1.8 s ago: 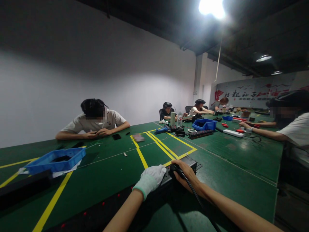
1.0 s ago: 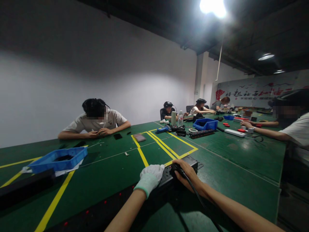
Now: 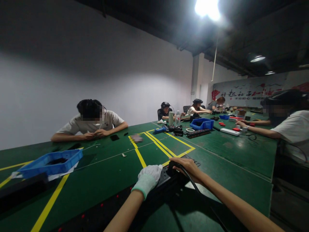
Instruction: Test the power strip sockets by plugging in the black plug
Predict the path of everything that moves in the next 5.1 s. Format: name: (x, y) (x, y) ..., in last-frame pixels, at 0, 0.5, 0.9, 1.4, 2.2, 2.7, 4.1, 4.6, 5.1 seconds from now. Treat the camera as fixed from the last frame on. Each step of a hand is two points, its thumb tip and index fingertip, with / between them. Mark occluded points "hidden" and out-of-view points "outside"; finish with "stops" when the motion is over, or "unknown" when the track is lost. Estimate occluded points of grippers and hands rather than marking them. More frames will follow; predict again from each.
black plug with cord: (172, 167) (176, 158) (164, 169) (165, 172) stops
right hand: (175, 167)/(170, 160) (177, 163)/(173, 154) (164, 170)/(161, 164) (166, 173)/(162, 166) (168, 175)/(162, 167) stops

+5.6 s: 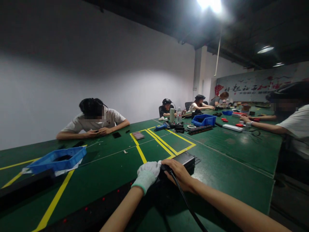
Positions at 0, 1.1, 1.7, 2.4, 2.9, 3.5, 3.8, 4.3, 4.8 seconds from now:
black plug with cord: (164, 169) (164, 162) (156, 171) (157, 175) stops
left hand: (159, 173)/(157, 166) (152, 170)/(148, 165) (151, 172)/(148, 166) (154, 173)/(152, 166) stops
right hand: (167, 171)/(162, 164) (167, 165)/(163, 156) (156, 172)/(152, 166) (160, 178)/(154, 167) stops

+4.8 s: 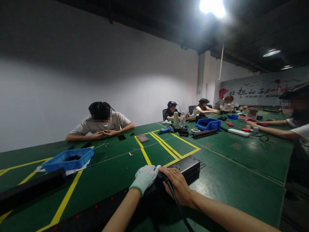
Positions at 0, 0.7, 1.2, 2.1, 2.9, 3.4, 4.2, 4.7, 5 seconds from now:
black plug with cord: (162, 177) (162, 177) (162, 176) (162, 173) hidden hidden (151, 172) (152, 173) (151, 177)
left hand: (159, 176)/(156, 169) (158, 176)/(156, 169) (158, 177)/(156, 170) (157, 176)/(155, 171) (152, 178)/(149, 171) (152, 176)/(149, 170) (150, 176)/(147, 173) stops
right hand: (166, 181)/(159, 168) (166, 181)/(158, 169) (164, 181)/(159, 170) (164, 173)/(160, 167) unknown

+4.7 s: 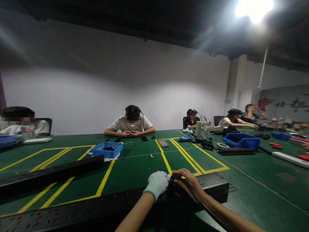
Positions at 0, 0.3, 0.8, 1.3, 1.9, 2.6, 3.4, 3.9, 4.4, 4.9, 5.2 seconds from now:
black plug with cord: (175, 179) (173, 183) (172, 192) (173, 189) (174, 179) (174, 187) (174, 189) stops
left hand: (170, 181)/(165, 178) (170, 182)/(166, 178) (171, 183)/(167, 178) (171, 184)/(168, 179) (170, 182)/(166, 179) (171, 185)/(169, 179) (170, 186)/(170, 178) (170, 182)/(172, 178) (169, 180)/(174, 177) (171, 183)/(173, 176) (172, 186)/(172, 179)
right hand: (175, 179)/(172, 173) (177, 184)/(173, 177) (176, 200)/(167, 187) (177, 197)/(170, 187) (174, 179)/(172, 172) (177, 193)/(171, 182) (179, 198)/(173, 182) stops

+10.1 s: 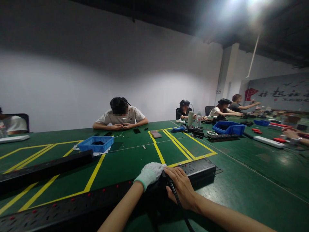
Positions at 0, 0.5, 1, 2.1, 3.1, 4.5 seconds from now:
black plug with cord: (166, 178) (166, 178) (166, 178) (166, 179) (165, 178) (158, 171)
left hand: (163, 174)/(164, 167) (163, 175)/(164, 168) (163, 174)/(164, 168) (163, 174)/(164, 168) (163, 175)/(164, 168) (135, 178)/(142, 172)
right hand: (171, 187)/(164, 170) (171, 187)/(164, 170) (171, 187)/(164, 170) (171, 187)/(164, 170) (170, 186)/(163, 171) (157, 171)/(153, 167)

